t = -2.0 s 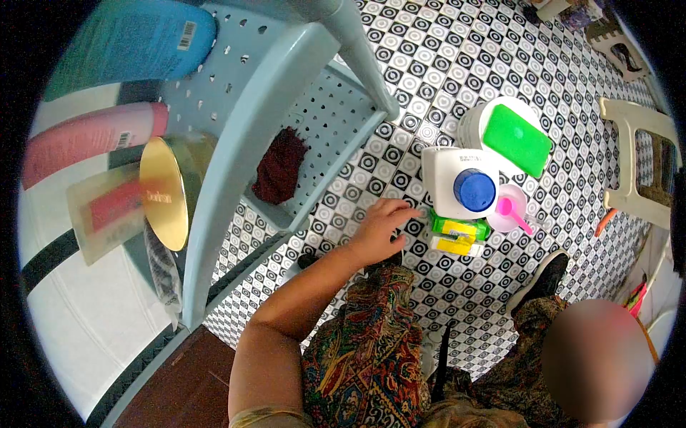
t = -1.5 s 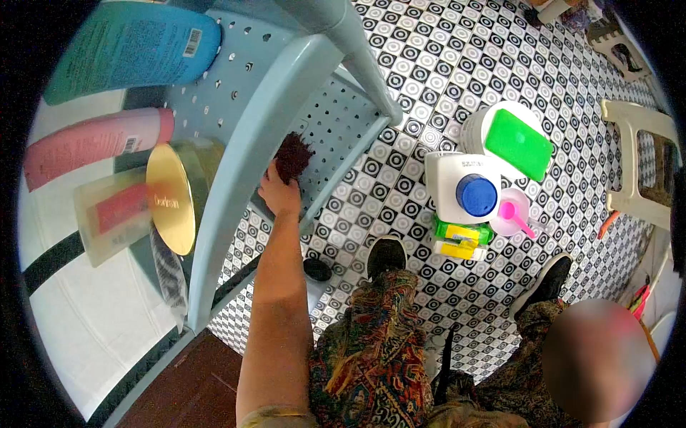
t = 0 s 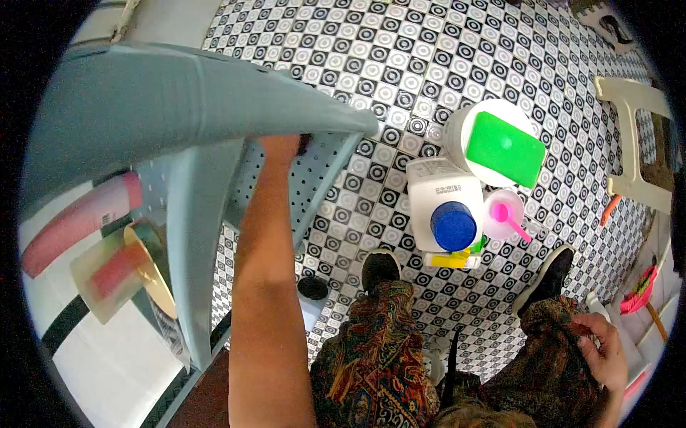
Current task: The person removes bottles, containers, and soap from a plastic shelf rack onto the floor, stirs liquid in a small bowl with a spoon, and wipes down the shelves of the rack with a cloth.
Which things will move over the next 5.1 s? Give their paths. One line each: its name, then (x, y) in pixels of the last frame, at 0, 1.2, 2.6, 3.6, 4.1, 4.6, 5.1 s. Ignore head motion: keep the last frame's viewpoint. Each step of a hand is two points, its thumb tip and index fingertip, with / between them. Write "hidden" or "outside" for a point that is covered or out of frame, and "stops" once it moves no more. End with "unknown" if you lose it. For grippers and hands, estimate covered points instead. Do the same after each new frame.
dark maroon cloth: (302, 142) (273, 218) (294, 207) stops
left hand: (288, 119)/(285, 102) (260, 196)/(255, 194) (283, 151)/(277, 150) (287, 136)/(280, 139) (284, 141)/(279, 143) (290, 157)/(287, 152) (355, 216)/(352, 216)
right hand: (581, 345)/(579, 326) (581, 359)/(578, 337) (569, 358)/(568, 339) (576, 345)/(574, 324) (576, 344)/(573, 324) (572, 360)/(569, 341) (567, 367)/(565, 345)

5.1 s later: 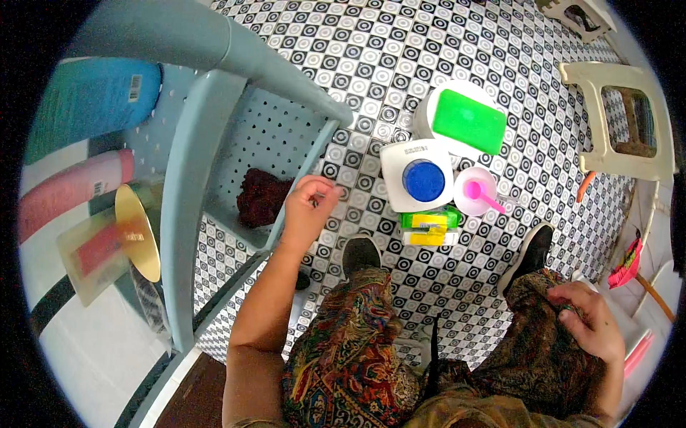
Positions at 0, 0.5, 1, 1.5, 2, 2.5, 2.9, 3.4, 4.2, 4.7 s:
dark maroon cloth: (260, 197) (265, 186) (251, 176) (268, 143) (266, 79) (306, 135) (306, 78) (244, 130) (216, 165) (212, 201)
left hand: (333, 193)/(330, 193) (275, 194)/(253, 182) (243, 167)/(223, 168) (272, 147)/(267, 120) (262, 84)/(251, 73) (295, 120)/(290, 104) (296, 99)/(296, 81) (234, 127)/(224, 115) (214, 167)/(205, 157) (213, 212)/(209, 195)
right hand: (564, 318)/(556, 297) (562, 315)/(555, 295) (562, 313)/(555, 294) (562, 310)/(556, 292) (574, 295)/(568, 276) (578, 301)/(571, 280) (578, 301)/(571, 282) (571, 305)/(566, 289) (569, 301)/(562, 283) (571, 305)/(569, 288)

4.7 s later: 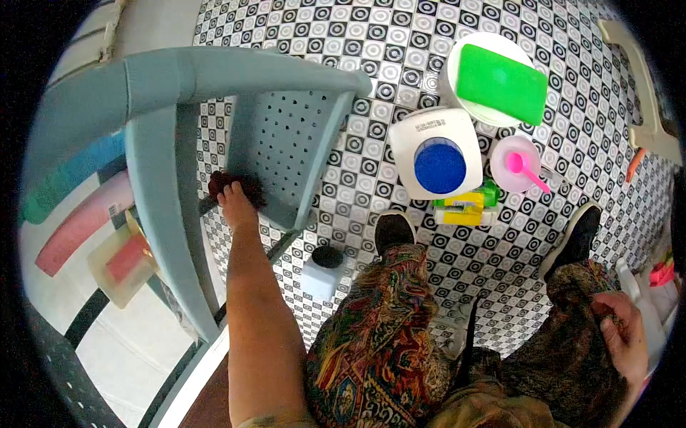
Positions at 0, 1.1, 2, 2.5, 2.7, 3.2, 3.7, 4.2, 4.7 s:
dark maroon cloth: (238, 186) (288, 211) (348, 103) (309, 207) (329, 151) (313, 182) (312, 218) (316, 241) (244, 214)
left hand: (241, 197)/(234, 181) (292, 222)/(279, 205) (351, 124)/(330, 101) (315, 225)/(301, 205) (334, 174)/(318, 152) (319, 204)/(314, 194) (318, 245)/(318, 236) (314, 254)/(300, 243) (236, 223)/(224, 220)
right hand: (605, 324)/(608, 302) (600, 340)/(602, 317) (583, 352)/(583, 326) (585, 356)/(584, 329) (583, 355)/(581, 328) (575, 365)/(576, 340) (541, 379)/(543, 357) (522, 385)/(525, 364) (535, 377)/(532, 358)

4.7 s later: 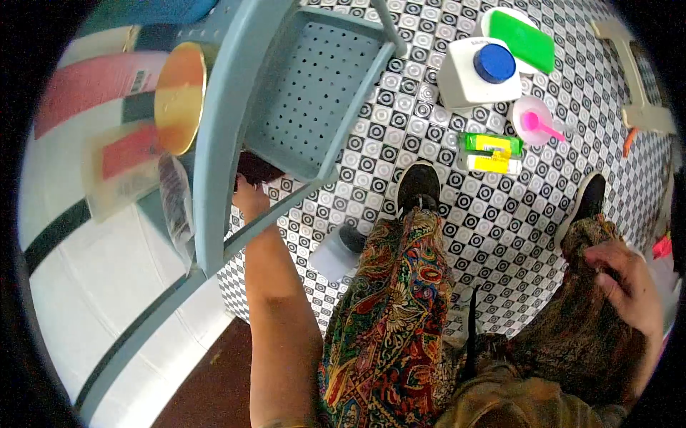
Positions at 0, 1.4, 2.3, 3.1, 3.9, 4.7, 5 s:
dark maroon cloth: (256, 168) (326, 195) (344, 189) (350, 201) (350, 175) (393, 69) (394, 79)
left hand: (248, 175)/(233, 173) (317, 199)/(315, 192) (331, 202)/(318, 197) (315, 187)/(310, 185) (306, 188)/(304, 187) (285, 202)/(290, 207) (327, 124)/(313, 106)
right hand: (604, 281)/(597, 259) (581, 290)/(574, 266) (361, 183)/(360, 165) (335, 207)/(341, 177) (366, 180)/(366, 162) (394, 86)/(410, 54) (398, 90)/(401, 63)

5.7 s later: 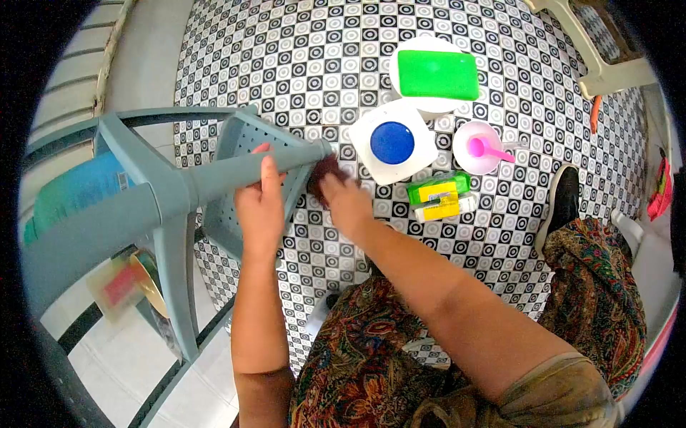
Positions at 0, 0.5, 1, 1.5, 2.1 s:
dark maroon cloth: (323, 179) (328, 150) (325, 225) (325, 129) (351, 204)
blue-gray plastic shelf rack: (177, 214) (178, 215) (177, 213) (178, 222) (192, 282)
left hand: (267, 159)/(269, 147) (268, 161)/(271, 148) (268, 161)/(269, 149) (271, 169)/(272, 157) (297, 257)/(296, 241)
right hand: (336, 200)/(327, 176) (331, 168)/(335, 141) (327, 220)/(325, 205) (328, 146)/(319, 124) (360, 210)/(357, 189)

